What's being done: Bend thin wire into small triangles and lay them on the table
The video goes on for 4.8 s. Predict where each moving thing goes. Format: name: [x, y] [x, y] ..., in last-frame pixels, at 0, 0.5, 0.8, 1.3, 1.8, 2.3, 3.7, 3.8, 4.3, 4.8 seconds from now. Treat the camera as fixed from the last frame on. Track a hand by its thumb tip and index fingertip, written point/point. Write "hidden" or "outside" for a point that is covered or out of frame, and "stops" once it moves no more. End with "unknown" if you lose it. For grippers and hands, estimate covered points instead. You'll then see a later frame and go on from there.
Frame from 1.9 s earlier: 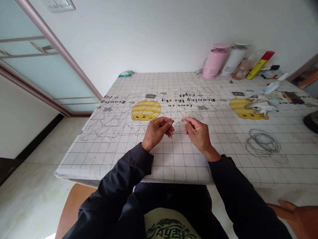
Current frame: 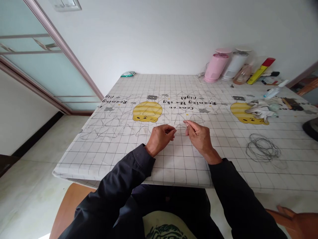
thin wire piece: [180, 124] [180, 124] [179, 125] [178, 125] [179, 125] [181, 126] [196, 128] stops
left hand: [176, 130]/[175, 132] [175, 130]/[174, 124] [174, 129]/[175, 124] [173, 128]/[174, 127] [173, 128]/[175, 131] [170, 121]/[169, 123] [170, 122]/[170, 126] [171, 124]/[171, 127] [174, 127]/[173, 131] [176, 129]/[174, 133]
right hand: [186, 124]/[181, 123] [187, 123]/[184, 126] [184, 126]/[181, 128] [184, 126]/[181, 127] [185, 125]/[182, 127] [190, 125]/[186, 126] [261, 151]/[255, 150] [281, 157]/[275, 155] [258, 161]/[254, 165] [301, 154]/[302, 155]

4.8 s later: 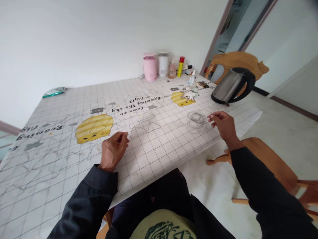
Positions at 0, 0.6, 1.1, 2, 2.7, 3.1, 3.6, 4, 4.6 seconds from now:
thin wire piece: [203, 121] [198, 119] [198, 119] [163, 116] [130, 123] [127, 125] [123, 128] [125, 124] [118, 127]
left hand: [128, 134]/[129, 138] [186, 115]/[181, 104] [190, 110]/[191, 113] [151, 110]/[154, 113] [125, 124]/[129, 128] [122, 128]/[125, 134] [121, 128]/[118, 139] [118, 128]/[121, 134] [118, 129]/[117, 135]
right hand: [210, 116]/[211, 116] [203, 116]/[203, 115] [205, 119]/[203, 118] [178, 117]/[174, 121] [137, 122]/[132, 122] [139, 126]/[128, 126] [136, 128]/[124, 131] [138, 114]/[132, 109] [123, 128]/[118, 131]

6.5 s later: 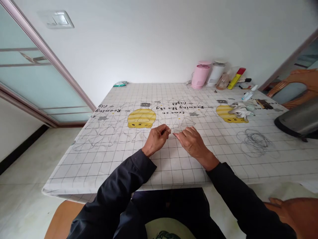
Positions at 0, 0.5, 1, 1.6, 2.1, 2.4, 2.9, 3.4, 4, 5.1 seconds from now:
thin wire piece: [172, 133] [175, 136] [174, 134] [175, 130] [171, 127] [170, 129] [173, 124] [170, 126] [168, 127] [172, 129]
left hand: [170, 131]/[168, 136] [172, 135]/[170, 140] [170, 136]/[166, 141] [162, 133]/[160, 137] [163, 127]/[160, 131] [166, 129]/[164, 134] [162, 116]/[163, 111] [165, 122]/[168, 122] [163, 123]/[166, 122] [169, 131]/[172, 127]
right hand: [175, 134]/[182, 142] [178, 137]/[185, 144] [180, 136]/[186, 142] [187, 134]/[186, 134] [186, 124]/[180, 126] [182, 116]/[175, 121] [174, 122]/[172, 131] [173, 128]/[172, 135] [172, 131]/[170, 133] [175, 128]/[175, 131]

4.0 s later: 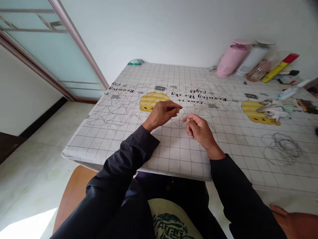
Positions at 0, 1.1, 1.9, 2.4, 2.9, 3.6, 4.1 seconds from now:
thin wire piece: [183, 116] [188, 118] [191, 114] [192, 115] [190, 117] stops
left hand: [180, 110]/[183, 110] [184, 120]/[188, 116] [185, 109]/[182, 118] [189, 116]/[190, 116] [191, 117]/[191, 117] [188, 114]/[185, 120] [186, 113]/[184, 118]
right hand: [187, 120]/[184, 122] [191, 118]/[190, 121] [204, 112]/[200, 116] [201, 113]/[195, 116] [191, 118]/[186, 122] [192, 118]/[185, 116] [190, 117]/[185, 121]

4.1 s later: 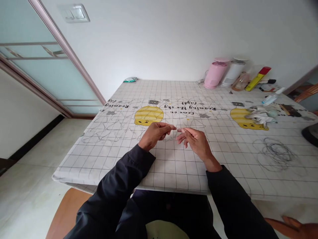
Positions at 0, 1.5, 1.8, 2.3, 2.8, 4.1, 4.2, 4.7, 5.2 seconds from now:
thin wire piece: [179, 130] [197, 130] [197, 130] [197, 130] [197, 130] [197, 130] [197, 130] hidden hidden
thin wire piece: hidden hidden hidden hidden hidden [314, 155] [311, 153] [197, 134] [183, 132]
left hand: [176, 126]/[176, 130] [173, 127]/[175, 127] [173, 127]/[175, 127] [176, 130]/[176, 130] [178, 132]/[178, 132] [182, 139]/[180, 140] [182, 139]/[181, 140] [193, 141]/[189, 129] [183, 129]/[184, 132]
right hand: [181, 129]/[177, 133] [222, 124]/[221, 124] [227, 123]/[225, 125] [265, 145]/[258, 144] [293, 171]/[289, 174] outside outside [208, 125]/[211, 127] [184, 130]/[186, 131]

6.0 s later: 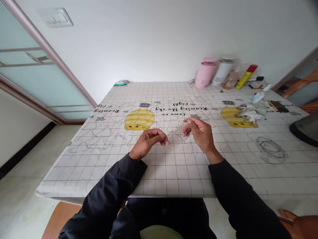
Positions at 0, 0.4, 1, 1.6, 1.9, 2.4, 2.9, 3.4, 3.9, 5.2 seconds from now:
left hand: [167, 134]/[166, 141] [171, 136]/[170, 138] [165, 134]/[161, 137] [167, 132]/[168, 136] [168, 136]/[167, 136] [168, 136]/[169, 134] [167, 137]/[171, 134] [168, 140]/[172, 138] [168, 140]/[171, 138] [180, 143]/[182, 138]
right hand: [188, 120]/[183, 123] [173, 137]/[171, 140] [178, 132]/[176, 133] [177, 135]/[173, 136] [177, 134]/[174, 136] [176, 134]/[178, 142] [176, 132]/[179, 140] [176, 134]/[178, 140] [175, 133]/[177, 140] [187, 122]/[186, 128]

